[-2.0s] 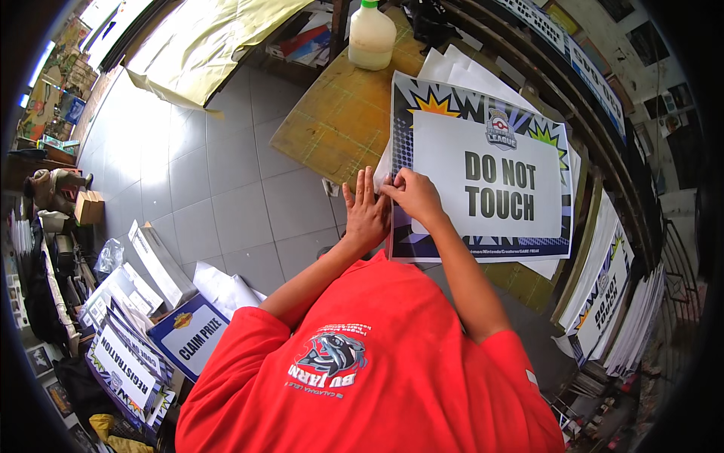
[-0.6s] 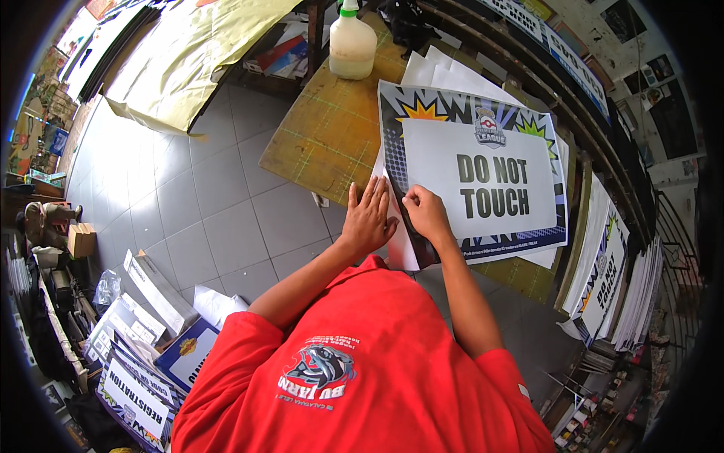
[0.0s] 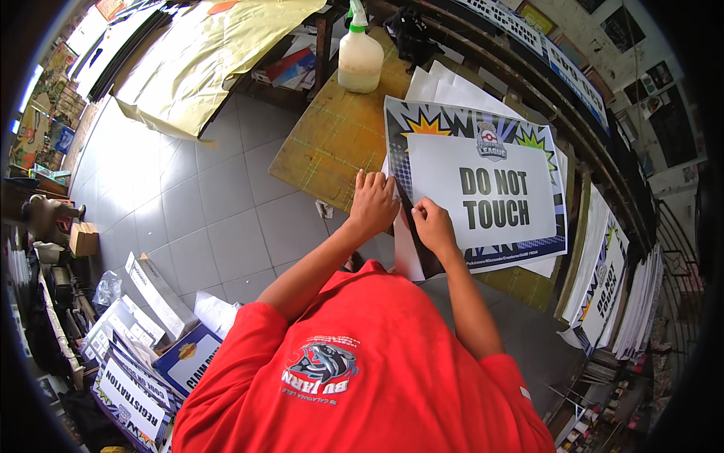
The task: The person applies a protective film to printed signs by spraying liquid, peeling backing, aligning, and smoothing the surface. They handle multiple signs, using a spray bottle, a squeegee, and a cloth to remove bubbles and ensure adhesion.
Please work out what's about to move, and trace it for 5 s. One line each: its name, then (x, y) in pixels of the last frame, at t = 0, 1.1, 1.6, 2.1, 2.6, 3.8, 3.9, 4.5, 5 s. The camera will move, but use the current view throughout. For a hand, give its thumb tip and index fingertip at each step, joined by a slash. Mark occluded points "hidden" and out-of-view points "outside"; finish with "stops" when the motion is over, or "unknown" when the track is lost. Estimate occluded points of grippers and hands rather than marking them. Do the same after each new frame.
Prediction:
left hand: (398, 202)/(389, 181) (391, 205)/(389, 170) (395, 203)/(387, 169) (398, 197)/(389, 162) (402, 199)/(388, 157) (400, 193)/(390, 154) (400, 193)/(389, 154) (392, 164)/(386, 131) (392, 165)/(387, 128)
right hand: (414, 209)/(417, 211) (397, 186)/(402, 184) (407, 183)/(410, 186) (399, 188)/(405, 184) (413, 185)/(417, 184) (399, 149)/(402, 152) (399, 149)/(402, 152) (399, 149)/(403, 152) (404, 149)/(404, 143)

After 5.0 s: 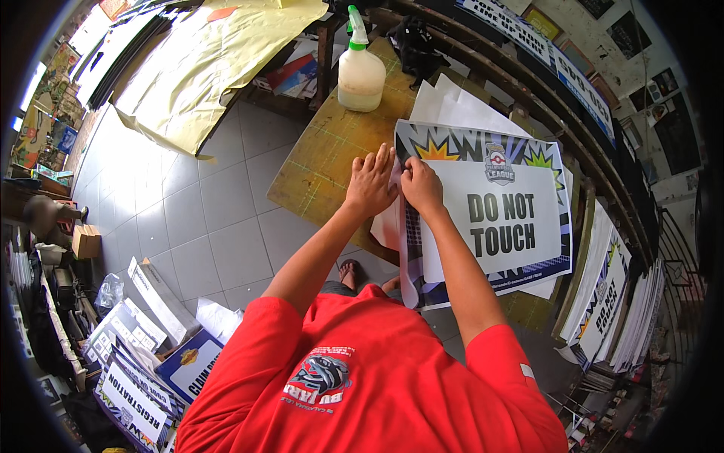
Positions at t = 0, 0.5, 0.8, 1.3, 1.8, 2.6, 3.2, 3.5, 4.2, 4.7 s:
left hand: (394, 187)/(390, 149) (393, 187)/(392, 152) (391, 187)/(390, 154) (397, 182)/(393, 149) (398, 186)/(393, 152) (393, 158)/(391, 135) (396, 161)/(399, 142) (393, 161)/(395, 135) (393, 150)/(397, 130) (398, 150)/(399, 130)
right hand: (407, 170)/(407, 164) (407, 170)/(401, 161) (407, 171)/(401, 159) (402, 170)/(399, 162) (395, 137)/(401, 137) (405, 135)/(408, 138) (407, 139)/(413, 143) (395, 241)/(409, 233) (424, 288)/(429, 290) (430, 289)/(433, 294)

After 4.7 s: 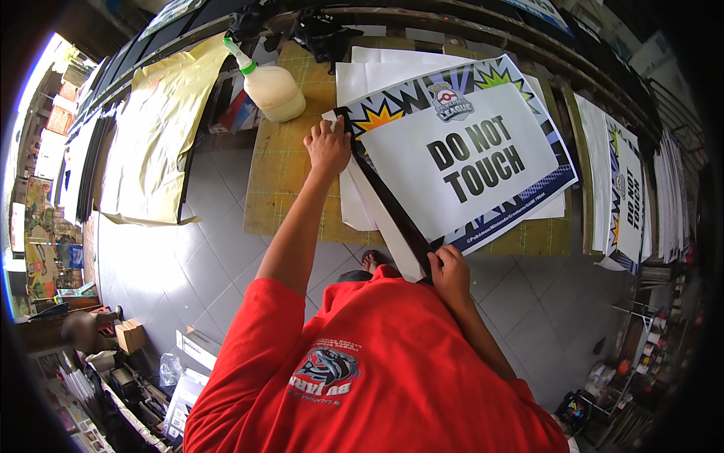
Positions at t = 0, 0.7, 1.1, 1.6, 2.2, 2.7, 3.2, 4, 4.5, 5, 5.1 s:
printed DO NOT TOUCH sticker sheet with white backing: (457, 160) (460, 159) (461, 159) (463, 160) (472, 164) (459, 180) (460, 184) (490, 162) (555, 98) (559, 139) (539, 143)
left hand: (348, 135)/(341, 117) (349, 131)/(330, 108) (341, 124)/(332, 103) (334, 129)/(329, 117) (344, 130)/(341, 120) (323, 189)/(325, 184) (324, 181)/(329, 174) (309, 70)/(317, 63) unknown
right hand: (430, 255)/(437, 258) (441, 252)/(445, 258) (456, 246)/(454, 253) (448, 262)/(449, 267) (513, 263)/(512, 269) (462, 303)/(468, 301) (472, 293)/(473, 294) (575, 280)/(577, 281) unknown

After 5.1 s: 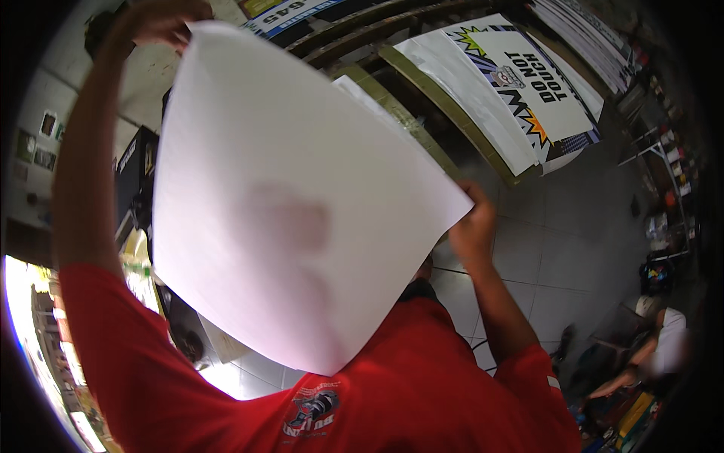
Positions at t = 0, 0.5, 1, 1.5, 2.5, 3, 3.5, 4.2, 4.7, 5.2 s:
printed DO NOT TOUCH sticker sheet with white backing: (292, 198) (352, 196) (342, 200) (341, 194) (332, 191) (330, 197) (330, 198) (323, 200) stops
left hand: (195, 28)/(207, 20) (344, 96)/(345, 96) (408, 175)/(429, 167) (418, 185)/(428, 180) (411, 192)/(416, 188) (411, 195)/(417, 189) (409, 196)/(413, 189) (400, 200)/(406, 188) (396, 151)/(386, 133) (386, 153)/(376, 134)
right hand: (445, 192)/(446, 187) (458, 220)/(451, 204) (454, 211)/(440, 203) (454, 217)/(444, 199) (414, 168)/(413, 147) (407, 177)/(406, 146) stops

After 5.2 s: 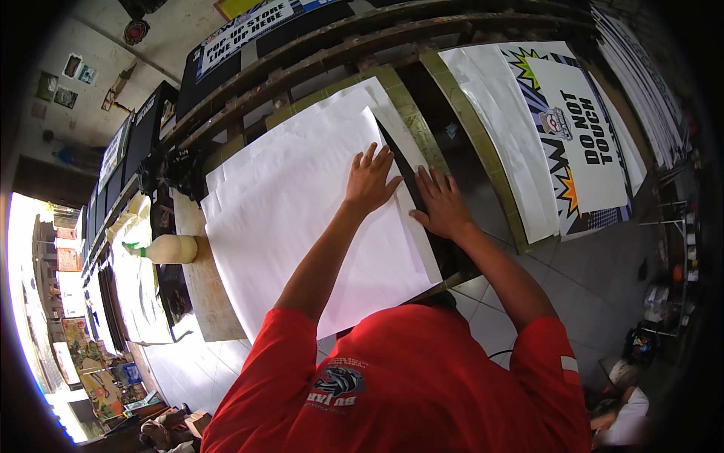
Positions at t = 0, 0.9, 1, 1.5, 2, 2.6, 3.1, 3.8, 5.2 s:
right hand: (412, 213)/(421, 173) (416, 214)/(429, 172) (418, 213)/(433, 171) (419, 176)/(429, 141) (395, 187)/(406, 148) (401, 178)/(407, 148) stops

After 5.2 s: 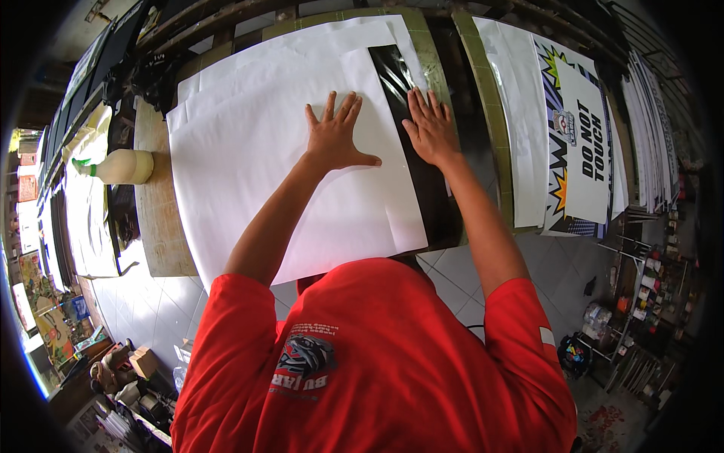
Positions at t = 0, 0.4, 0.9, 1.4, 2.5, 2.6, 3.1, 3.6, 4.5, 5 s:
printed DO NOT TOUCH sticker sheet with white backing: (305, 153) (305, 154) (305, 156) (308, 155) (308, 158) (309, 159) (314, 161) (299, 160) (299, 158) (298, 166)

